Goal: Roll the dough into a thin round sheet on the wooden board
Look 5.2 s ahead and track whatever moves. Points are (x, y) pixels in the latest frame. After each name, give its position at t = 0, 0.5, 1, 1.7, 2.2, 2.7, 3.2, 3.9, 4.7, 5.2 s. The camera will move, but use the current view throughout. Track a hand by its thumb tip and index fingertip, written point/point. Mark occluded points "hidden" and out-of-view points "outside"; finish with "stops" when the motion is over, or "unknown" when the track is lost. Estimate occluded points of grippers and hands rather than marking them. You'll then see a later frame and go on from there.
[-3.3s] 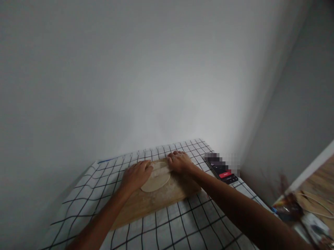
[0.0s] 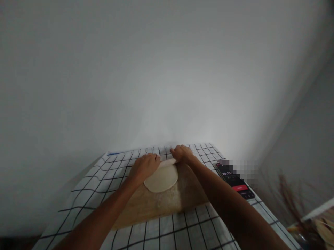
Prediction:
wooden rolling pin: (164, 163) (161, 161) (165, 163) (163, 186) (162, 183) (167, 170) (168, 172) (149, 181) (164, 164) (172, 160)
right hand: (171, 149)/(176, 153) (171, 149)/(173, 150) (176, 153)/(177, 151) (176, 182)/(176, 179) (173, 187)/(175, 175) (177, 171)/(172, 169) (178, 173)/(171, 170) (166, 187)/(164, 181) (176, 174)/(176, 170) (182, 168)/(181, 166)

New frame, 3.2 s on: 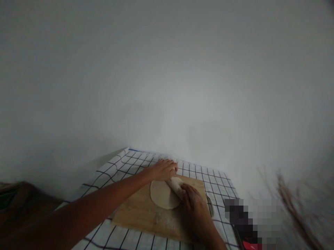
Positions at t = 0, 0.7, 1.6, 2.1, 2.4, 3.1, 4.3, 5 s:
wooden rolling pin: (175, 187) (157, 189) (175, 177) (183, 175) (186, 172) (194, 170) (177, 200) (177, 196)
left hand: (174, 171)/(177, 172) (136, 164)/(151, 159) (142, 158)/(135, 168) (158, 174)/(162, 171) unknown
right hand: (185, 192)/(179, 186) (171, 202)/(170, 195) (184, 193)/(184, 188) (190, 189)/(190, 186) (193, 187)/(193, 183) (199, 183)/(198, 181) (192, 207)/(190, 205) (196, 182)/(191, 180)

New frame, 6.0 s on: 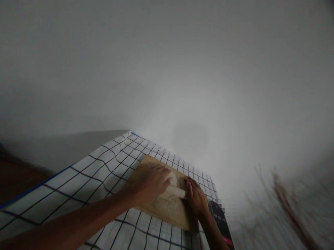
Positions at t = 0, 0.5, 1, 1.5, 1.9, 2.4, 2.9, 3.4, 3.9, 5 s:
wooden rolling pin: (172, 190) (165, 178) (168, 184) (168, 189) (167, 173) (168, 176) (169, 182) (161, 181) (162, 184) (160, 188)
right hand: (189, 185)/(184, 180) (180, 170)/(177, 169) (185, 185)/(182, 178) (184, 188)/(183, 178) (183, 162)/(181, 163) (182, 169)/(181, 168) (184, 190)/(183, 182) (179, 180)/(175, 176) (181, 184)/(177, 178) (180, 188)/(176, 188)

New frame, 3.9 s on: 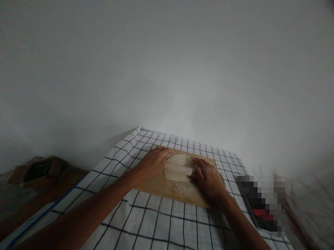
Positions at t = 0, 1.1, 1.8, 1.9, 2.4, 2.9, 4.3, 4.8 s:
wooden rolling pin: (177, 169) (177, 172) (178, 176) (179, 175) (185, 172) (182, 176) (185, 177) (185, 176)
left hand: (169, 157)/(175, 155) (162, 168)/(171, 159) (165, 175)/(172, 163) (170, 169)/(174, 160) (179, 158)/(183, 149) (174, 170)/(178, 163) (177, 175)/(180, 161) (177, 167)/(182, 158)
right hand: (198, 166)/(192, 160) (197, 169)/(195, 170) (198, 170)/(193, 167) (198, 169)/(194, 165) (200, 165)/(198, 163) (196, 169)/(195, 166) (199, 168)/(197, 166) (199, 169)/(197, 169)

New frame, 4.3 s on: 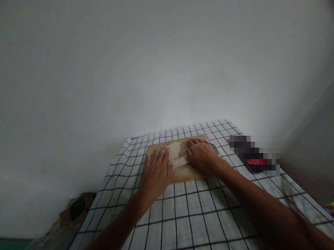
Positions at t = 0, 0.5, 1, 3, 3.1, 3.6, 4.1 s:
wooden rolling pin: (179, 162) (179, 160) (180, 163) (183, 158) (183, 158) (181, 152) (183, 147)
left hand: (171, 163)/(171, 151) (170, 157)/(172, 147) (170, 166)/(173, 153) (175, 158)/(177, 149) (176, 158)/(177, 149) (177, 139)/(179, 139) (181, 134)/(180, 136)
right hand: (188, 149)/(188, 147) (188, 150)/(189, 150) (189, 150)/(188, 148) (191, 149)/(189, 146) (191, 148)/(189, 146) (192, 144)/(191, 144) (195, 140)/(195, 140)

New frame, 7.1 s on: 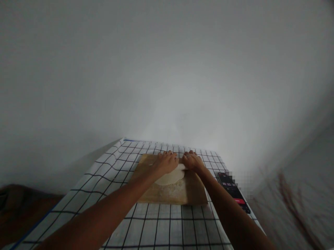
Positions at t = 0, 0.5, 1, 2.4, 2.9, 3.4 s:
wooden rolling pin: (176, 167) (176, 166) (174, 169) (171, 182) (172, 170) (173, 160)
left hand: (176, 158)/(176, 156) (176, 157)/(175, 155) (177, 164)/(178, 160) (168, 189)/(174, 175) (171, 167)/(173, 161) (174, 147)/(171, 151)

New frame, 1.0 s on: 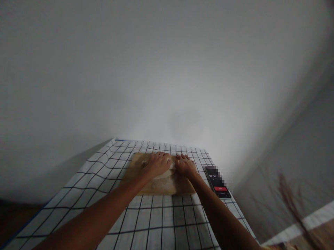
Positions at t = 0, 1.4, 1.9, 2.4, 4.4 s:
wooden rolling pin: (166, 166) (163, 177) (164, 166) (164, 158) (168, 167)
left hand: (168, 161)/(169, 158) (160, 183)/(165, 170) (163, 164)/(164, 159) (166, 146)/(163, 150) unknown
right hand: (178, 162)/(176, 159) (177, 177)/(177, 171) (176, 161)/(176, 161) (175, 149)/(177, 151) (180, 172)/(181, 169)

